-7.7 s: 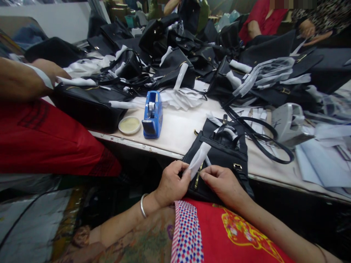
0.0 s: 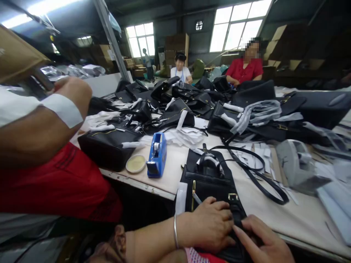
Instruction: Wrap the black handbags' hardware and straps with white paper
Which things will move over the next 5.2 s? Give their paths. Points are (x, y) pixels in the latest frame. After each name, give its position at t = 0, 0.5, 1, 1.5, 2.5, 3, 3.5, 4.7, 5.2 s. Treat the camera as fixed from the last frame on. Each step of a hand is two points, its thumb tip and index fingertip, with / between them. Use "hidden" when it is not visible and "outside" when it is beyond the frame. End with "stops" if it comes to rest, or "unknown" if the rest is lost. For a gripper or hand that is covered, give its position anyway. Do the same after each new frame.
black handbag with gold zipper: (211, 191) (213, 195) (216, 200) (219, 227) (211, 202) (207, 200) (210, 198) (210, 200) (216, 202)
white wrapping paper: hidden hidden (194, 148) (250, 217) (240, 203) (239, 203) (242, 221) (260, 228) (264, 235)
left hand: (237, 246)/(234, 233) (183, 133)/(182, 134) (186, 147)/(186, 148) (254, 219)/(253, 210) (239, 203)/(246, 198) (238, 206)/(248, 204) (227, 208)/(243, 205) (259, 206)/(259, 210) (252, 203)/(255, 211)

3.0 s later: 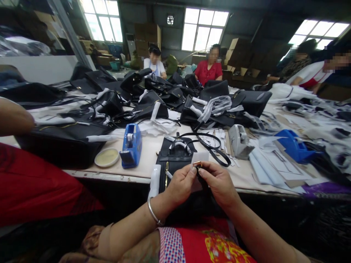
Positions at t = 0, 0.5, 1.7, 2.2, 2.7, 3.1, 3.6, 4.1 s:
white wrapping paper: (199, 167) (200, 177) (211, 179) (213, 183) (208, 167) (207, 178) (207, 182) (209, 183)
left hand: (198, 168)/(205, 166) (190, 170)/(201, 167) (210, 165)/(212, 169) (207, 164)/(210, 170) (212, 167)/(211, 172) (209, 169)/(209, 175) (211, 174)/(212, 178) (213, 180)/(210, 183)
right hand: (198, 170)/(195, 164) (202, 162)/(202, 167) (218, 159)/(212, 155) (212, 164)/(216, 176) (210, 166)/(212, 173) (212, 172)/(210, 174) (215, 178)/(208, 170) (216, 179)/(207, 171)

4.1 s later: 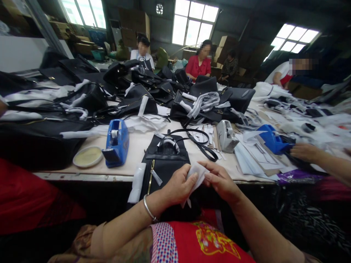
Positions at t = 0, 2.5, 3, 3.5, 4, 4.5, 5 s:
right hand: (202, 173)/(194, 166) (235, 129)/(236, 129) (234, 142)/(233, 144) (232, 144)/(232, 149) (202, 178)/(203, 186) (198, 173)/(205, 186) (198, 177)/(203, 183)

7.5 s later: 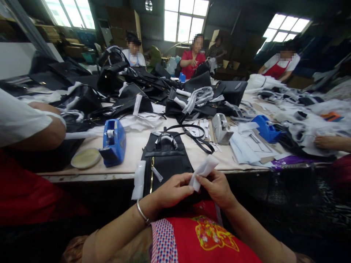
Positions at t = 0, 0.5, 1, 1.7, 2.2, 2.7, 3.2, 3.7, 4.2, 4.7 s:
white wrapping paper: (203, 172) (201, 170) (198, 170) (198, 167) (197, 180) (195, 182) (202, 173) (195, 167) (196, 168) (192, 168)
piece of clear tape: hidden hidden (229, 129) (218, 140) hidden hidden hidden hidden hidden hidden
left hand: (199, 188)/(202, 189) (197, 178)/(197, 188) (197, 176)/(195, 185) (199, 174)/(197, 184) (198, 184)/(196, 190) (195, 186)/(194, 191) (195, 184)/(194, 191) (193, 177)/(194, 187) (193, 177)/(194, 187) (192, 179)/(190, 162)
right hand: (195, 176)/(196, 177) (236, 126)/(232, 131) (231, 127)/(230, 131) (218, 139)/(219, 143) (191, 164)/(183, 157) (206, 184)/(197, 180) (201, 185)/(201, 187) (205, 176)/(203, 178) (195, 177)/(195, 183) (194, 176)/(195, 183)

